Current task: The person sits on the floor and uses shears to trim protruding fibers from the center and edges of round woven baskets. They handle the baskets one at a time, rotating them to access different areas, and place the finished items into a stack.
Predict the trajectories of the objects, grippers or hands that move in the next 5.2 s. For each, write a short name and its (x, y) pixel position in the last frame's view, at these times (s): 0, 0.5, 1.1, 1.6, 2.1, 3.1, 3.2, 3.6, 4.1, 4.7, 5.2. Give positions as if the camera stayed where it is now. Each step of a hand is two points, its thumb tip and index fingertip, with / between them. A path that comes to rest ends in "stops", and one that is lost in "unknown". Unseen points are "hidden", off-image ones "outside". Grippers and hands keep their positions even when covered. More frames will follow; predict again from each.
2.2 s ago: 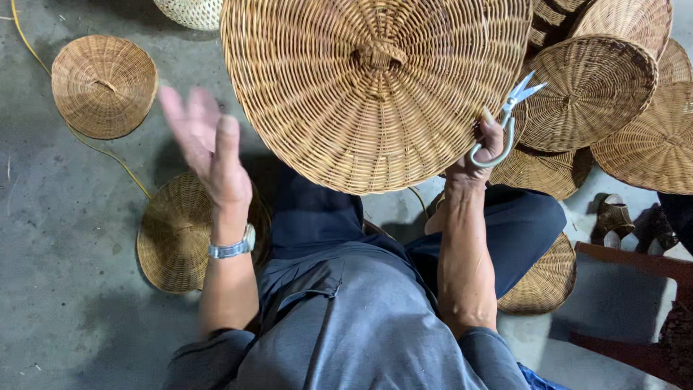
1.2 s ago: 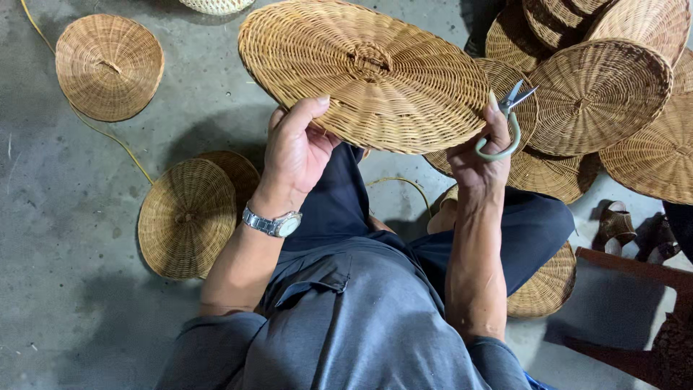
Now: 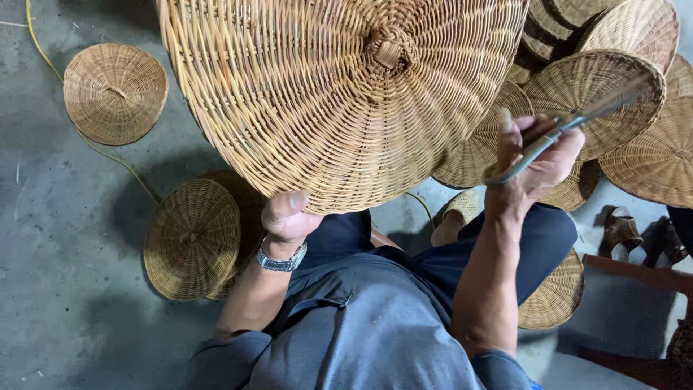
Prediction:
metal shears with gray-green handles: (558, 130) (425, 174) hidden hidden (470, 131) (490, 143) (479, 143) (466, 147) (457, 151) stops
round woven wicker lid: (374, 54) (380, 79) (402, 84) (418, 83) (391, 76) (196, 210) (185, 218) (148, 242) (190, 245) (180, 241) (142, 257)
left hand: (300, 197)/(312, 137) (355, 212)/(338, 164) (474, 207)/(482, 165) (469, 201)/(478, 158) (341, 152)/(341, 137) unknown
right hand: (508, 118)/(537, 118) (383, 170)/(418, 130) (408, 197)/(412, 166) (410, 186)/(412, 152) (420, 153)/(425, 113) (474, 135)/(463, 140) (465, 132)/(456, 138) (449, 132)/(435, 140) (445, 135)/(440, 145) (438, 135)/(433, 148) (440, 137)/(428, 147)

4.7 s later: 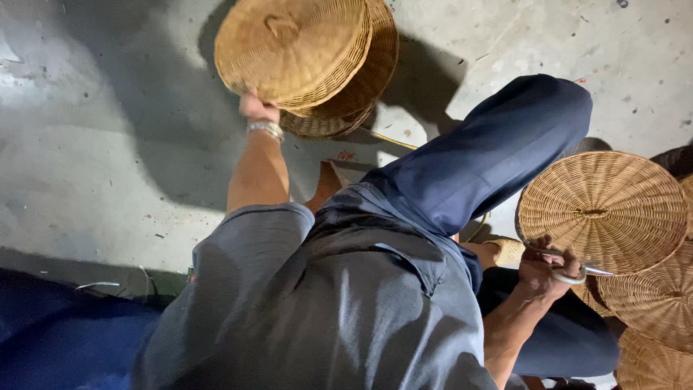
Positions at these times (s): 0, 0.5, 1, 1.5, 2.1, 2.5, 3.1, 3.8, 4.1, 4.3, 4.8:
metal shears with gray-green handles: (571, 266) (570, 269) (565, 264) (577, 269) (661, 370) (654, 354) (593, 323) (620, 348) (677, 368) outside (690, 357)
round woven wicker lid: (288, 38) (249, 11) (272, 16) (274, 39) (316, 14) stops
round woven wicker lid: (601, 213) (601, 213) (601, 213) (601, 213) (601, 213) (601, 213) (601, 213) outside outside outside outside
left hand: (236, 83)/(250, 76) (225, 27)/(230, 25) (234, 52)/(240, 49) (249, 80)/(251, 84) (495, 54)/(498, 12) (604, 194)/(627, 176) (571, 196)/(591, 163) (654, 193)/(643, 192) (684, 178)/(679, 176) (663, 172)/(665, 170) (644, 167)/(649, 168)
right hand: (581, 243)/(561, 244) (582, 248)/(558, 237) (572, 244)/(553, 237) (582, 254)/(565, 254) (647, 346)/(642, 351) (631, 335)/(629, 352) (587, 319)/(592, 335) (607, 333)/(609, 352) (655, 343)/(673, 378) (673, 344)/outside (661, 330)/(663, 369)

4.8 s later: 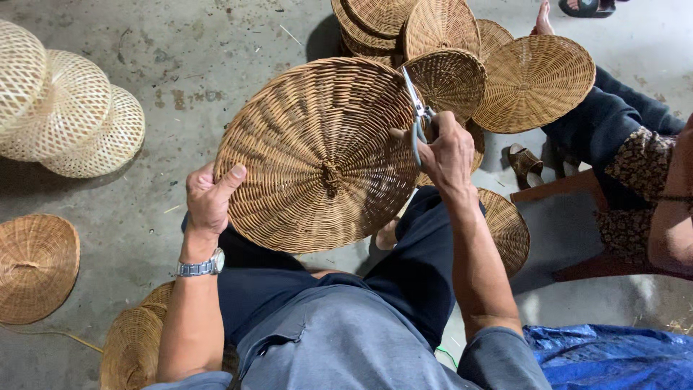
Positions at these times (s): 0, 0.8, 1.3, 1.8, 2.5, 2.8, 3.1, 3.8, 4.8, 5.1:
metal shears with gray-green handles: (420, 117) (398, 114) (385, 116) (395, 122) (402, 129) (387, 139) (383, 152) (371, 178) (394, 126) (407, 121)
round woven wicker lid: (323, 160) (305, 154) (309, 154) (279, 128) (289, 109) (272, 143) (283, 178) (274, 187) (260, 138) (226, 86)
left hand: (240, 170)/(246, 162) (228, 172)/(234, 162) (231, 175)/(237, 166) (200, 170)/(206, 161) (223, 173)/(161, 165) (283, 174)/(270, 134) (297, 185)/(287, 166) (289, 177)/(281, 179) (189, 191)/(186, 169) (168, 171)/(153, 145)
right hand: (397, 136)/(436, 131) (375, 131)/(414, 125) (363, 130)/(400, 131) (385, 139)/(398, 139) (379, 143)/(371, 116) (369, 155)/(355, 132) (369, 167)/(357, 151) (354, 188)/(349, 189) (377, 129)/(380, 130) (382, 131)/(404, 129)

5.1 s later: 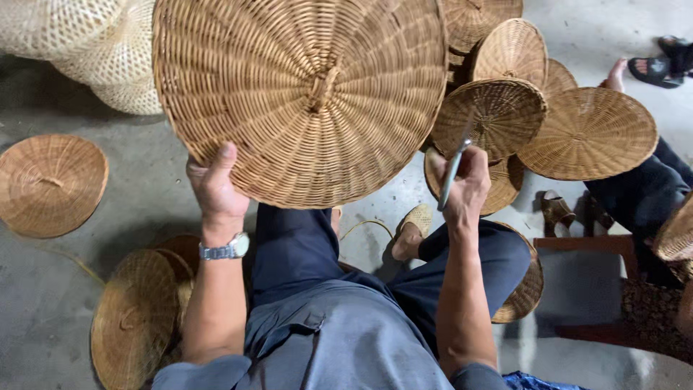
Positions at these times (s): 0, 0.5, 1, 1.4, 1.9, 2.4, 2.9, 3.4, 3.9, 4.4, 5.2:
metal shears with gray-green handles: (460, 152) (400, 151) (398, 130) (400, 126) (402, 127) (413, 130) (411, 131) (397, 125) (464, 157) (449, 142) (469, 111)
round woven wicker lid: (309, 81) (321, 84) (327, 89) (328, 90) (329, 95) (335, 98) (338, 100) (337, 94) (319, 85) (320, 80) (339, 71)
left hand: (228, 148)/(216, 118) (246, 164)/(236, 139) (249, 171)/(241, 150) (247, 172)/(239, 149) (241, 168)/(233, 143) (223, 156)/(216, 128) (236, 153)/(232, 133) (254, 145)/(254, 132) (228, 130)/(225, 107) (232, 123)/(226, 104) (217, 107)/(245, 89)
right hand: (433, 155)/(455, 158) (375, 169)/(404, 149) (374, 153)/(407, 131) (380, 149)/(412, 122) (385, 154)/(417, 123) (406, 152)/(427, 125) (396, 162)/(427, 135) (389, 144)/(418, 134) (450, 153)/(442, 165) (433, 147)/(432, 148) (446, 120)/(440, 100)

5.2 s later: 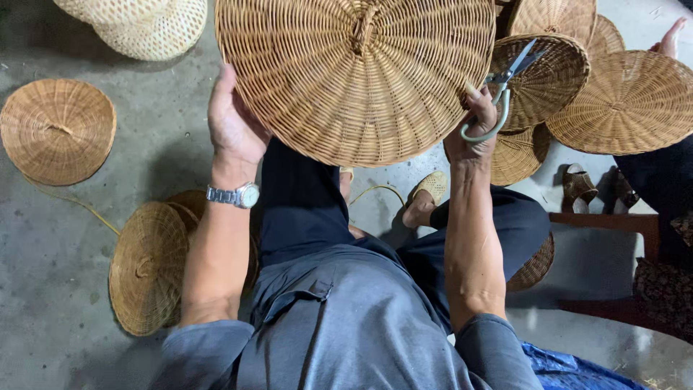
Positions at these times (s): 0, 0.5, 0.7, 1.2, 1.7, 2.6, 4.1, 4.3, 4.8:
metal shears with gray-green handles: (501, 85) (470, 107) (481, 97) (496, 105) (463, 120) (428, 121) (407, 163) (408, 166) (416, 167)
round woven wicker lid: (360, 32) (354, 32) (363, 32) (385, 27) (348, 37) (344, 35) (94, 260) (95, 270) (147, 270)
left hand: (225, 69)/(256, 50) (250, 67)/(254, 48) (279, 81)/(275, 56) (293, 91)/(286, 63) (260, 81)/(267, 67) (285, 101)/(281, 78) (78, 275)/(72, 267) (114, 290)/(107, 288) (203, 288)/(190, 294)
right hand: (475, 94)/(470, 70) (452, 111)/(447, 112) (450, 105)/(456, 99) (464, 117)/(464, 92) (449, 115)/(439, 120) (412, 117)/(412, 121) (389, 150)/(387, 161) (389, 153)/(391, 161) (396, 160)/(397, 160)

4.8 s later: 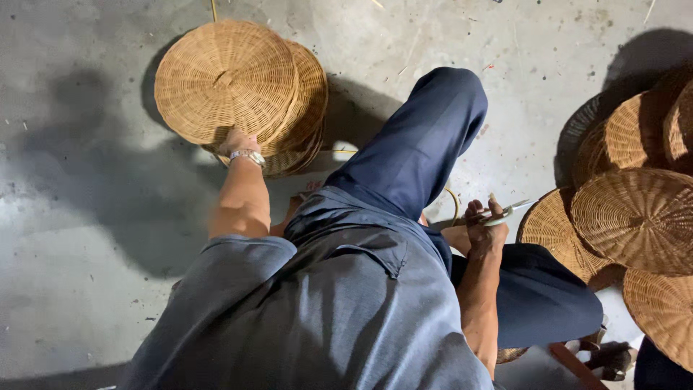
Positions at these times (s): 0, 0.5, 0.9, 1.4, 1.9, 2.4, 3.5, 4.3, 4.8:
metal shears with gray-green handles: (500, 214) (484, 222) (473, 216) (477, 204) (498, 205) (548, 282) (541, 348) (539, 337) (621, 345)
round woven wicker lid: (224, 82) (219, 90) (227, 95) (263, 81) (255, 73) stops
left hand: (250, 138)/(235, 133) (264, 131)/(253, 126) (296, 147)/(288, 142) (300, 151)/(294, 150) (323, 101)/(319, 105) (494, 111)/(502, 100) (566, 306)/(573, 275) outside (544, 122)/(564, 113)
right hand: (494, 195)/(489, 193) (483, 201)/(478, 195) (482, 191)/(471, 193) (467, 189)/(459, 202) (491, 192)/(485, 206) (541, 275)/(537, 260) (518, 369)/(524, 322) (516, 360)/(520, 314) (608, 332)/(608, 319)

